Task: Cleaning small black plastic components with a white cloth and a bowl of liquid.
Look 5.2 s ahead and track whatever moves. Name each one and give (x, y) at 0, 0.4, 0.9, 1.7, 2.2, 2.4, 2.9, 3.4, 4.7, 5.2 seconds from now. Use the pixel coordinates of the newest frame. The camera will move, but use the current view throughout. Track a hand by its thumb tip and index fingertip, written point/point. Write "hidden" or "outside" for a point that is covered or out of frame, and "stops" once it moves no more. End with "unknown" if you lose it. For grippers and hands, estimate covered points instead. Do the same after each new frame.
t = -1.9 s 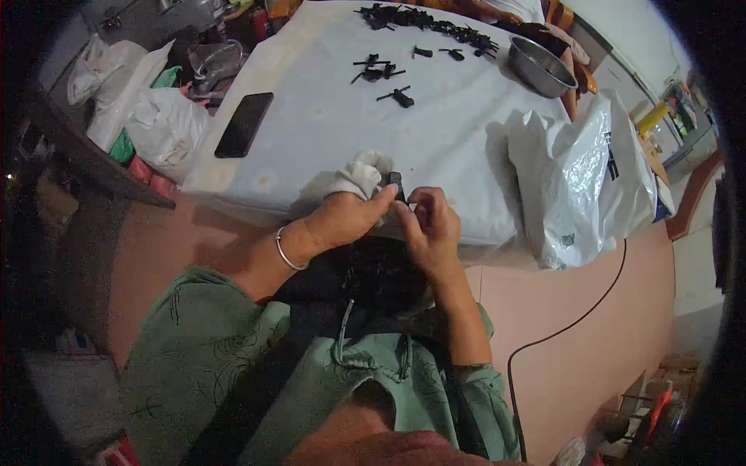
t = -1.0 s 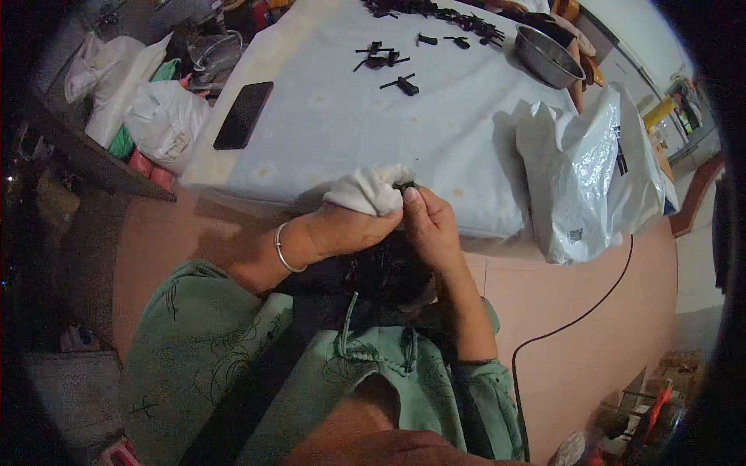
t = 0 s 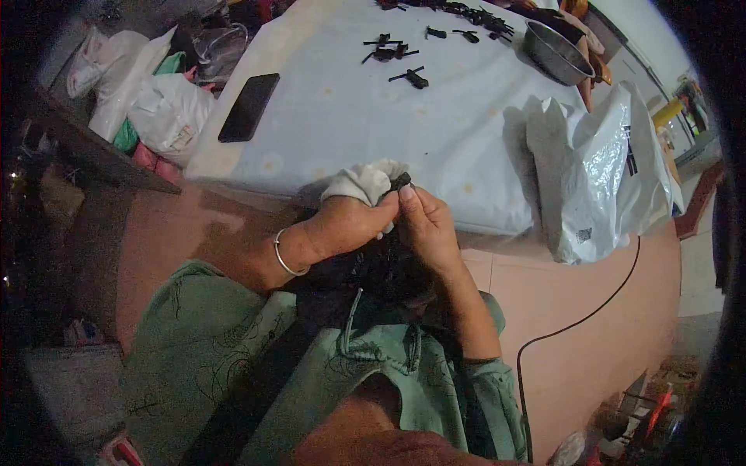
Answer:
white cloth: (361, 183) (363, 189) (373, 174) (371, 192) (362, 47) (375, 45) (385, 109) (377, 96) (374, 201) (368, 198)
small metal tool: hidden hidden (419, 196) (406, 189) (460, 176) (446, 176) (463, 169) (442, 163) (430, 200) (422, 204)
small black plastic part: (415, 79) (415, 79) (415, 79) (415, 79) (415, 79) (415, 79) (421, 155) (430, 157) (408, 210) (409, 199)
small black plastic part: hidden hidden hidden hidden hidden hidden hidden (416, 133) (428, 157) (428, 157)
left hand: (396, 197)/(403, 184) (402, 197)/(407, 176) (396, 180)/(408, 164) (403, 203)/(403, 196) (398, 62)/(389, 46) (404, 60)/(394, 53) (414, 127)/(428, 117) (407, 122)/(414, 99) (408, 220)/(416, 201) (403, 210)/(407, 193)
right hand: (403, 189)/(389, 208) (405, 189)/(391, 202) (412, 196)/(410, 198) (402, 192)/(391, 207) (454, 177)/(449, 198) (445, 178)/(441, 199) (457, 171)/(459, 182) (438, 163)/(445, 164) (419, 197)/(423, 209) (413, 198)/(402, 213)

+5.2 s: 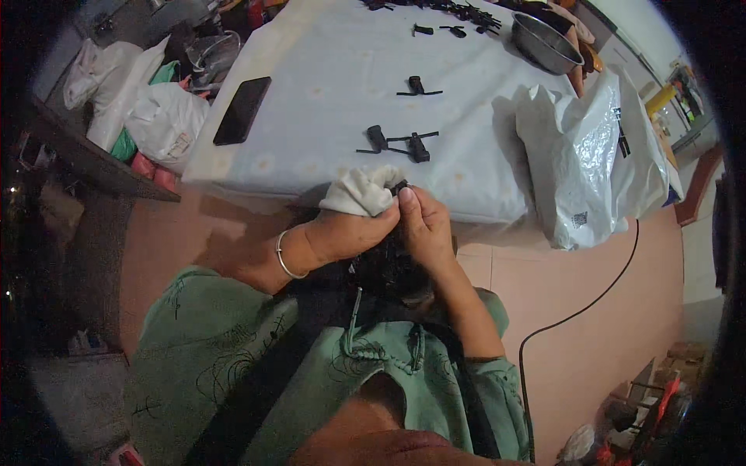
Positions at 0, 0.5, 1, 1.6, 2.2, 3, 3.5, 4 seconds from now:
white cloth: (359, 191) (349, 166) (364, 183) (349, 189) (360, 203) (360, 190) (353, 171) (364, 184)
small metal tool: (413, 196) (406, 200) (402, 192) (430, 159) (412, 203) (411, 200) (410, 198) (404, 194)
small black plastic part: (397, 188) (375, 167) (394, 188) hidden hidden hidden hidden hidden
small black plastic part: (417, 148) (417, 148) (417, 148) (414, 147) (393, 189) (396, 187) (379, 168) (391, 188)
left hand: (394, 202)/(397, 185) (383, 181)/(387, 157) (391, 198)/(398, 190) (386, 202)/(394, 179) (388, 177)/(403, 181) (397, 199)/(399, 185) (381, 179)/(385, 161) (388, 198)/(401, 182)
right hand: (403, 190)/(394, 206) (400, 208)/(401, 202) (397, 200)/(402, 210) (413, 168)/(428, 166) (411, 205)/(409, 176) (402, 190)/(402, 207) (404, 206)/(405, 194) (400, 210)/(407, 206)

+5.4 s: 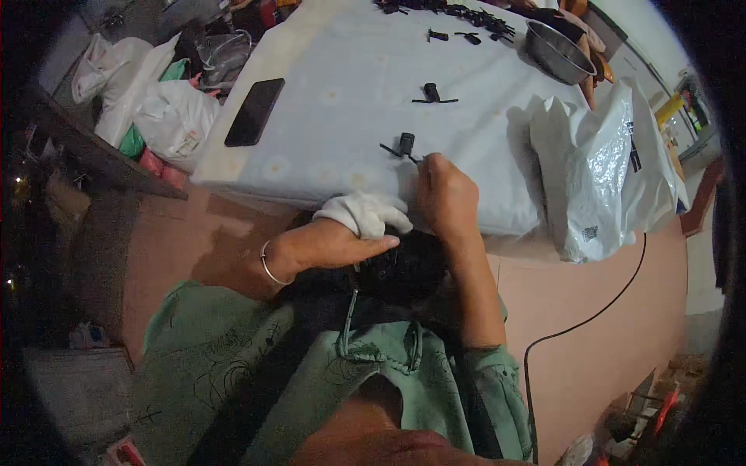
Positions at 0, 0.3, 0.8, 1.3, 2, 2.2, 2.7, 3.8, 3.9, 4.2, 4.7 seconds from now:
white cloth: (362, 214) (363, 173) (386, 182) (382, 196) (383, 199) (378, 190) (384, 200) (394, 193) (393, 196) (391, 201) (396, 195)
small black plastic part: (406, 144) (400, 163) (425, 189) (423, 192) (419, 191) (418, 190) (420, 191) stops
left hand: (392, 233)/(402, 222) (390, 167)/(401, 160) (415, 204)/(423, 180) (418, 204)/(423, 190) (415, 206)/(422, 191) (414, 204)/(418, 185) (418, 206)/(421, 184) (420, 209)/(424, 197) (421, 210)/(424, 198) (420, 208)/(423, 198) (417, 207)/(429, 181)
right hand: (420, 172)/(427, 169) (426, 190)/(429, 189) (428, 199)/(437, 206) (422, 194)/(419, 208) (423, 194)/(415, 210) (423, 196)/(415, 213) (423, 191)/(412, 206) (423, 201)/(426, 214) (422, 201)/(425, 213) (421, 198)/(419, 215) (425, 202)/(419, 217)

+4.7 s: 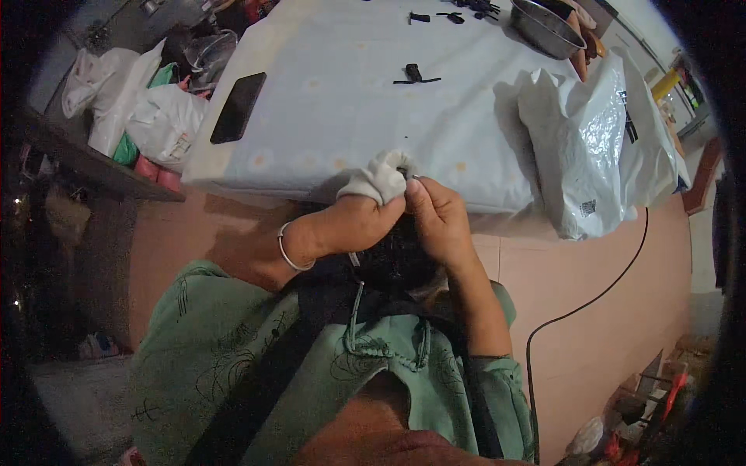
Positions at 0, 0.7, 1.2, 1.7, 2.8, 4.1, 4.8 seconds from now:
white cloth: (377, 178) (376, 193) (370, 180) (374, 192) (403, 124) (313, 254) (313, 250)
small black plastic part: (413, 73) (413, 73) (413, 73) (413, 73) (430, 133) (325, 294) (350, 255)
left hand: (399, 189)/(410, 161) (405, 208)/(414, 199) (393, 188)/(402, 166) (405, 201)/(410, 186) (408, 144)/(419, 140) (348, 299)/(367, 266) (349, 262)/(356, 236)
right hand: (408, 182)/(404, 199) (409, 187)/(402, 206) (414, 185)/(404, 209) (409, 191)/(395, 206) (430, 187)/(434, 176) (362, 277)/(373, 279) (371, 246)/(361, 253)

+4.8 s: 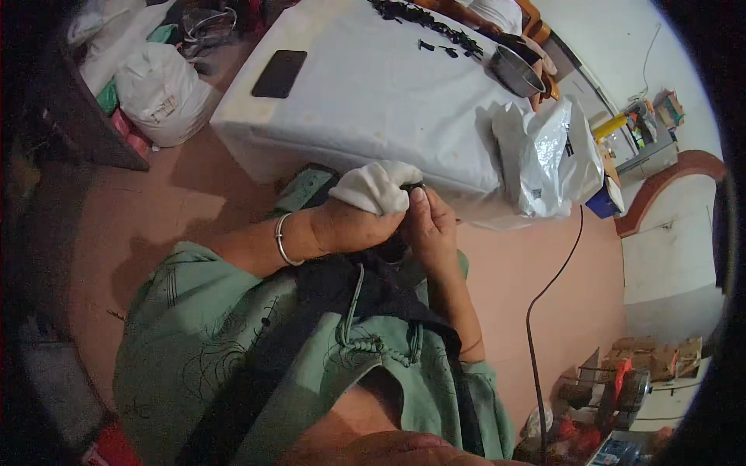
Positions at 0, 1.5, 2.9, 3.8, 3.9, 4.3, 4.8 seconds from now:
white cloth: (375, 186) (391, 173) (390, 6) (414, 39) (415, 49) outside (381, 41)
small metal tool: hidden hidden (471, 112) (489, 101) (488, 102) (489, 112) (485, 111)
small black plastic part: (414, 188) (420, 174) hidden hidden hidden hidden hidden
bunch of black plastic parts: (417, 16) (417, 16) (422, 17) (398, 58) (384, 79) (390, 116) (390, 116)
bunch of black plastic parts: hidden hidden hidden outside outside outside (391, 26)
left hand: (405, 196)/(415, 177) (409, 195)/(422, 173) (413, 13)/(406, 2) (427, 51)/(423, 50) (434, 60)/(433, 58) (394, 12)/(392, 3) (401, 50)/(394, 47)
right hand: (413, 191)/(398, 200) (417, 186)/(406, 196) (468, 113)/(467, 111) (487, 101)/(488, 105) (487, 102)/(488, 106) (485, 111)/(486, 115) (482, 111)/(484, 114)

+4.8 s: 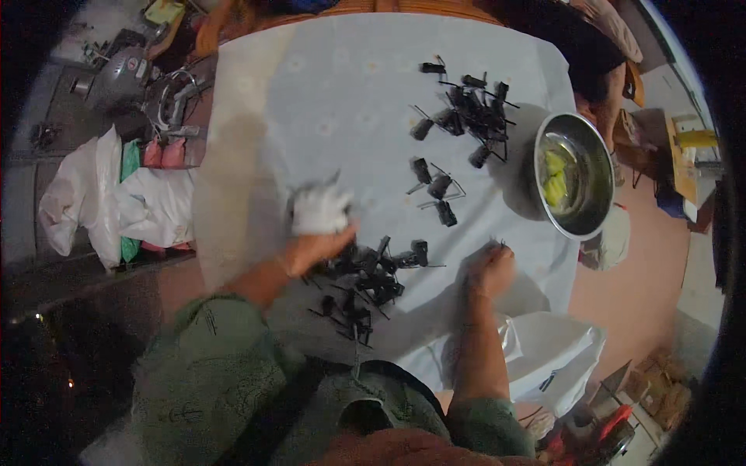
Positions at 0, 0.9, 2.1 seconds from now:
white cloth: (321, 211) (428, 164) (508, 195)
bunch of black plastic parts: (473, 114) (421, 194) (390, 275)
left hand: (354, 216)/(346, 201) (451, 190)/(447, 180) (536, 171)/(533, 182)

